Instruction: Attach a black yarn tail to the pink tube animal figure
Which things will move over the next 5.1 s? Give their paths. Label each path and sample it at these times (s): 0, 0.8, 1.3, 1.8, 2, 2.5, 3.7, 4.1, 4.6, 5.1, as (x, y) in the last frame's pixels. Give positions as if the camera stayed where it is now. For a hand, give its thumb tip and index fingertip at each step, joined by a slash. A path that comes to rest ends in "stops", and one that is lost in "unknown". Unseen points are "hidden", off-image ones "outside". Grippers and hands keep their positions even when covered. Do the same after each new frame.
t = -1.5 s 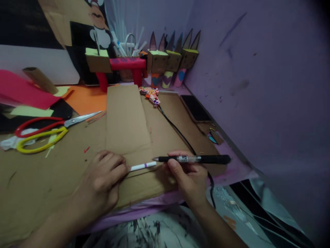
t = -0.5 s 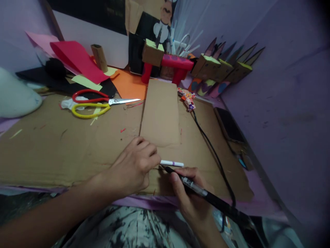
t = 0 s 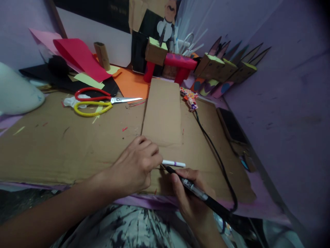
black pen: (203, 196) (203, 196) (230, 190) (212, 191) (194, 182) (183, 180) (183, 175) (176, 170) (176, 170) (181, 170)
white marker with purple band: (172, 163) (171, 163) (169, 162) (146, 157) (145, 156) (140, 149) (147, 151) stops
left hand: (147, 163)/(155, 168) (147, 163)/(155, 168) (150, 160)/(157, 165) (126, 154)/(134, 159) (124, 153)/(133, 159) (119, 147)/(128, 150) (130, 143)/(137, 150) (128, 144)/(135, 151) (125, 146)/(130, 153) (123, 147)/(129, 154)
right hand: (175, 174)/(175, 174) (174, 174)/(175, 175) (205, 172)/(205, 173) (189, 166)/(189, 160) (178, 165)/(175, 156) (176, 164)/(166, 163) (169, 157)/(169, 152) (164, 154)/(165, 154) (163, 154)/(164, 154) (164, 152)/(167, 152)

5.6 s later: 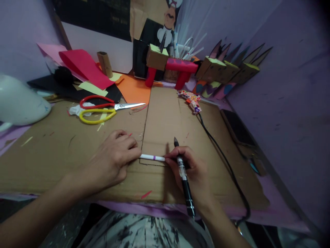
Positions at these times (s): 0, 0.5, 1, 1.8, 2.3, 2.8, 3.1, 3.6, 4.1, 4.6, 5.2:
black pen: (184, 176) (179, 177) (178, 176) (224, 177) (231, 179) (169, 175) (170, 176) (170, 176) (170, 175) (207, 175) (221, 178)
white marker with purple band: (152, 158) (151, 158) (151, 158) (151, 158) (151, 158) (148, 158) (146, 158) (148, 158) (148, 157) (151, 158) (178, 159)
left hand: (127, 156)/(134, 162) (125, 158)/(133, 163) (128, 156)/(134, 163) (127, 156)/(134, 163) (128, 155)/(133, 164) (129, 156)/(134, 164) (133, 156)/(138, 160) (138, 155)/(140, 159) (136, 156)/(141, 159) (134, 156)/(140, 158) (164, 155)/(167, 160)
right hand: (169, 159)/(169, 159) (170, 160)/(168, 159) (171, 161)/(168, 160) (194, 153)/(194, 152) (205, 155)/(207, 154) (161, 159)/(157, 160) (163, 160)/(158, 162) (163, 161)/(159, 162) (161, 159)/(158, 161) (184, 157)/(188, 154) (199, 159)/(203, 158)

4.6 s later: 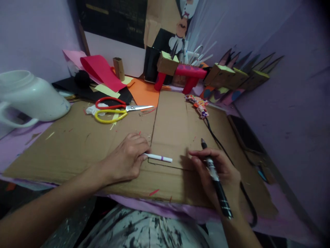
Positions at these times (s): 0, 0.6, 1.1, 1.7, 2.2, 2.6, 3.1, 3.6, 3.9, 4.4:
black pen: (215, 177) (229, 181) (219, 180) (214, 178) (213, 180) (213, 180) (218, 179) (219, 179) (221, 179) (221, 179)
white marker with purple band: (160, 158) (186, 160) (183, 160) stops
left hand: (144, 155)/(150, 157) (173, 156)/(175, 161) (171, 155)/(174, 161) (171, 155)/(174, 162) (169, 156)/(172, 164) (168, 156)/(172, 164) (167, 157)/(171, 164) (168, 156)/(171, 164) stops
right hand: (193, 158)/(196, 156) (207, 162)/(211, 161) (201, 164)/(205, 162) (197, 164)/(201, 163) (196, 164)/(200, 164) (196, 164)/(199, 164) (199, 163)/(202, 161) (201, 162)/(203, 161) (204, 161)/(206, 159) (205, 161)/(206, 160)

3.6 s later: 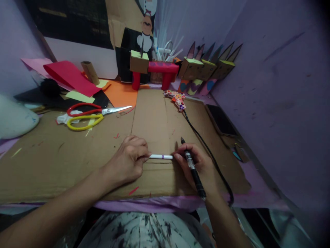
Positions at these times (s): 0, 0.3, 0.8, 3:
black pen: (193, 167) (195, 167) (195, 167) (194, 111)
white marker with purple band: (160, 157) (160, 156) (159, 156) (109, 167)
rectangular cardboard piece: (150, 125) (150, 125) (150, 125) (166, 141)
left hand: (146, 154)/(150, 161) (146, 154)/(150, 161) (146, 153)/(150, 159) (85, 176)/(94, 170)
right hand: (177, 154)/(179, 153) (179, 153)/(181, 151) (180, 153)/(181, 151) (183, 108)/(190, 106)

